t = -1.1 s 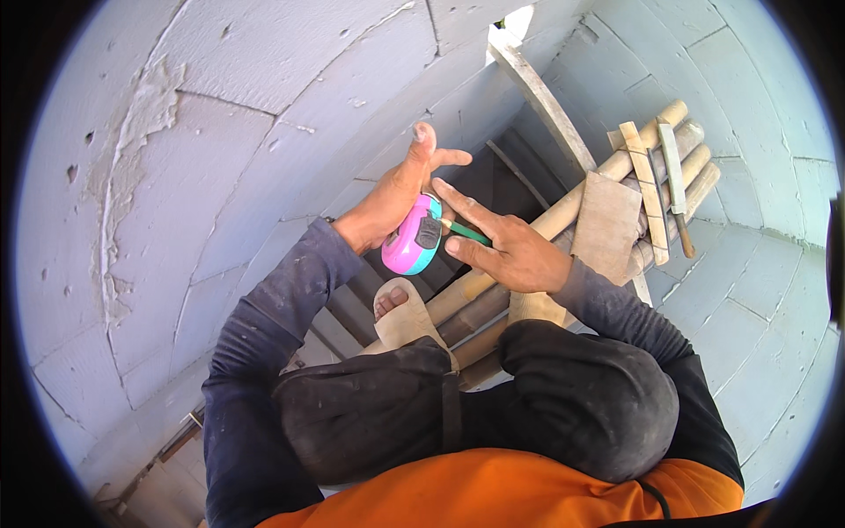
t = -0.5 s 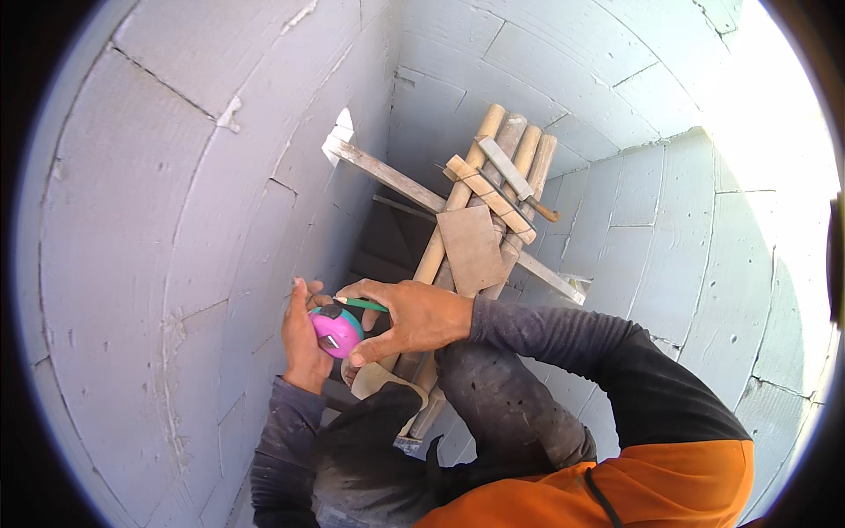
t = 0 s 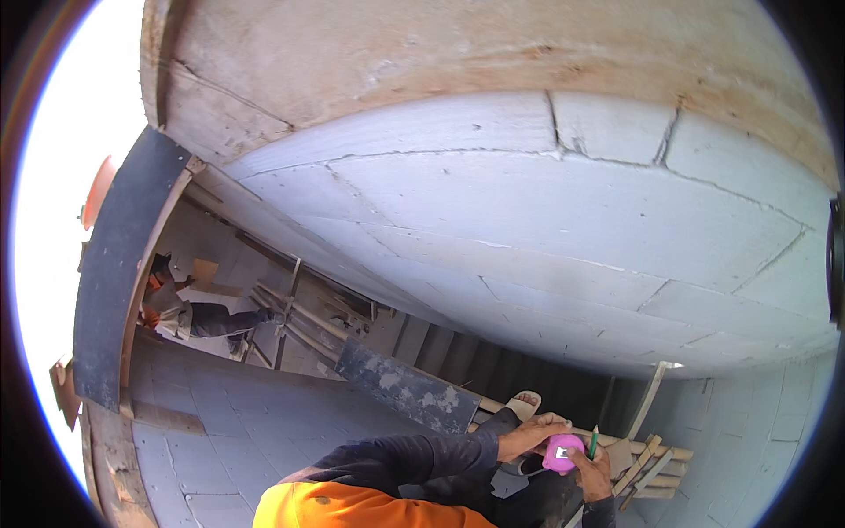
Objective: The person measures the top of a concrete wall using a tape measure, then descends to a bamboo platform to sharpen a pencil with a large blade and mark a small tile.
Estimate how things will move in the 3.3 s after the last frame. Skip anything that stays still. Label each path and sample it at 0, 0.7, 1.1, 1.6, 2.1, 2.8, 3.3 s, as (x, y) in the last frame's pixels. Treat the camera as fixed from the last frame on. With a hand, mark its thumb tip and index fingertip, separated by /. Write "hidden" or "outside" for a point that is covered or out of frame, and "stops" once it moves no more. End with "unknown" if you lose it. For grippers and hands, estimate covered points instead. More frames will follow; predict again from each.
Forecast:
pink and teal tape measure: (562, 453) (541, 414) (276, 276) hidden hidden hidden hidden
green pencil: (593, 444) (561, 372) (262, 204) hidden hidden hidden hidden
wooden-handled tool: hidden hidden hidden hidden hidden (85, 252) (60, 266)
left hand: (571, 420)/(571, 427) (180, 346)/(182, 334) (87, 286)/(68, 279) (83, 265)/(76, 260) (84, 266)/(86, 261) (81, 259)/(83, 257) (59, 270)/(65, 275)
right hand: (574, 447)/(574, 439) (545, 388)/(531, 379) (227, 239)/(288, 215) unknown

